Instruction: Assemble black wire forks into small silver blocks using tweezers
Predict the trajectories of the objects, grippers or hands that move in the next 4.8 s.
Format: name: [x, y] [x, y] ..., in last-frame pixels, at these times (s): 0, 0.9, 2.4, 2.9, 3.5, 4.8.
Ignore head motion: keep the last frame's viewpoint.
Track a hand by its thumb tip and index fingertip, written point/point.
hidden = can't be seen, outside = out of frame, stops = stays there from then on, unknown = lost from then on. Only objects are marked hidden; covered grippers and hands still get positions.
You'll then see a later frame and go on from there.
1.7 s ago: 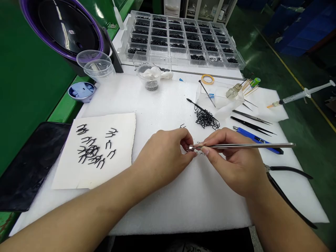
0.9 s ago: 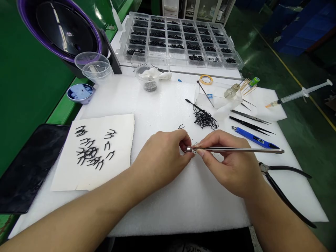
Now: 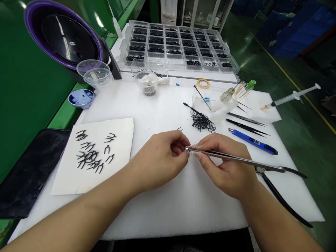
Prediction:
long silver tweezers: [236, 159] [250, 155] [246, 147] [241, 172] [227, 168] [221, 135]
small silver block: [187, 149] [190, 149] [190, 142] [195, 150] [193, 152] [171, 123]
small silver block: hidden hidden [229, 144] [201, 151] [195, 155] hidden
left hand: [193, 152]/[191, 152] [193, 148]/[192, 150] [196, 147]/[192, 143] [194, 154]/[199, 150] [190, 154]/[197, 151] [183, 129]/[176, 124]
right hand: [199, 155]/[198, 154] [206, 153]/[208, 150] [229, 149]/[227, 144] [207, 158]/[203, 142] [201, 159]/[194, 147] [213, 136]/[209, 140]

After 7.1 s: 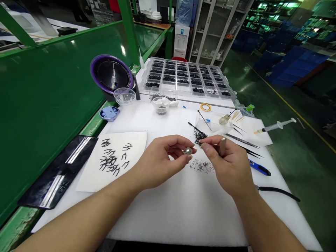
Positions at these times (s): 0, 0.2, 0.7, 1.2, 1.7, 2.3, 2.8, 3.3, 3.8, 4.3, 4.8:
long silver tweezers: [222, 146] [225, 154] [219, 173] [219, 175] [215, 180] [212, 179] [208, 179] [199, 179] [196, 172] [202, 155] [201, 155]
small silver block: [188, 150] [188, 150] [188, 151] [188, 152] [190, 155] [189, 156] [188, 156] [184, 160] [184, 160] [183, 161] [183, 163]
black wire fork: [200, 143] [200, 146] [204, 154] [196, 157] [194, 157] [193, 157] [191, 157] [188, 161] [187, 161] hidden hidden
left hand: [194, 157]/[195, 150] [193, 156]/[192, 151] [188, 155]/[194, 150] [190, 155]/[191, 153] [191, 157]/[192, 155] [190, 157]/[192, 156] [188, 157]/[189, 157] [185, 158]/[188, 159] [182, 158]/[186, 160] [184, 165]/[186, 164] [182, 166]/[186, 166]
right hand: [203, 146]/[199, 145] [203, 150]/[201, 150] [207, 158]/[204, 158] [202, 162]/[199, 162] [200, 162]/[197, 162] [200, 161]/[196, 162] [199, 160]/[194, 162] [196, 162]/[190, 164] [194, 165]/[189, 166] [190, 164]/[189, 170] [189, 166]/[190, 170]

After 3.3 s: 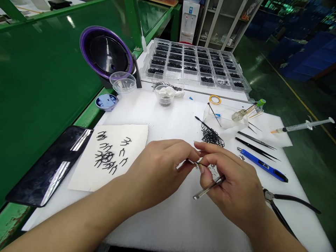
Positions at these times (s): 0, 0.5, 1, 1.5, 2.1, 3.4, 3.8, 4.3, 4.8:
long silver tweezers: [210, 188] [205, 176] [212, 157] [210, 156] [208, 156] [206, 156] [221, 148] [224, 146] [223, 152]
small silver block: [192, 162] [191, 161] [188, 163] [188, 165] [190, 165] [187, 161] [180, 159] hidden hidden
black wire fork: [197, 165] [194, 163] hidden hidden hidden [194, 162] [201, 155] [201, 149] [199, 148]
left hand: [192, 161]/[196, 162] [188, 159]/[194, 162] [190, 166]/[192, 166] [188, 168]/[193, 169] [190, 167]/[194, 168] [188, 162]/[194, 161] [180, 161]/[186, 160] [199, 154]/[195, 156] [200, 150]/[196, 155]
right hand: [206, 166]/[199, 168] [201, 167]/[197, 169] [197, 166]/[195, 172] [196, 168]/[196, 172] [198, 169]/[197, 172] [200, 166]/[199, 171] [204, 157]/[203, 161] [204, 150]/[198, 150] [203, 153]/[196, 149]

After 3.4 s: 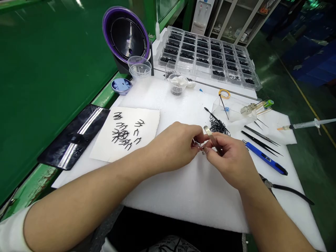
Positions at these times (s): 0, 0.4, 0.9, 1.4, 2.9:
long silver tweezers: [214, 141] [230, 133] [234, 131] [233, 135] [218, 133]
small silver block: [196, 143] [188, 143] hidden hidden [183, 143]
black wire fork: [202, 146] [211, 138] [211, 132] [210, 131] hidden
left hand: [197, 145]/[202, 145] [188, 144]/[193, 145] [210, 136]/[204, 139] [211, 133]/[206, 138] [128, 139]/[116, 141]
right hand: [207, 150]/[206, 153] [213, 141]/[212, 144] [214, 133]/[209, 133] [214, 135]/[208, 131] [217, 134]/[213, 139]

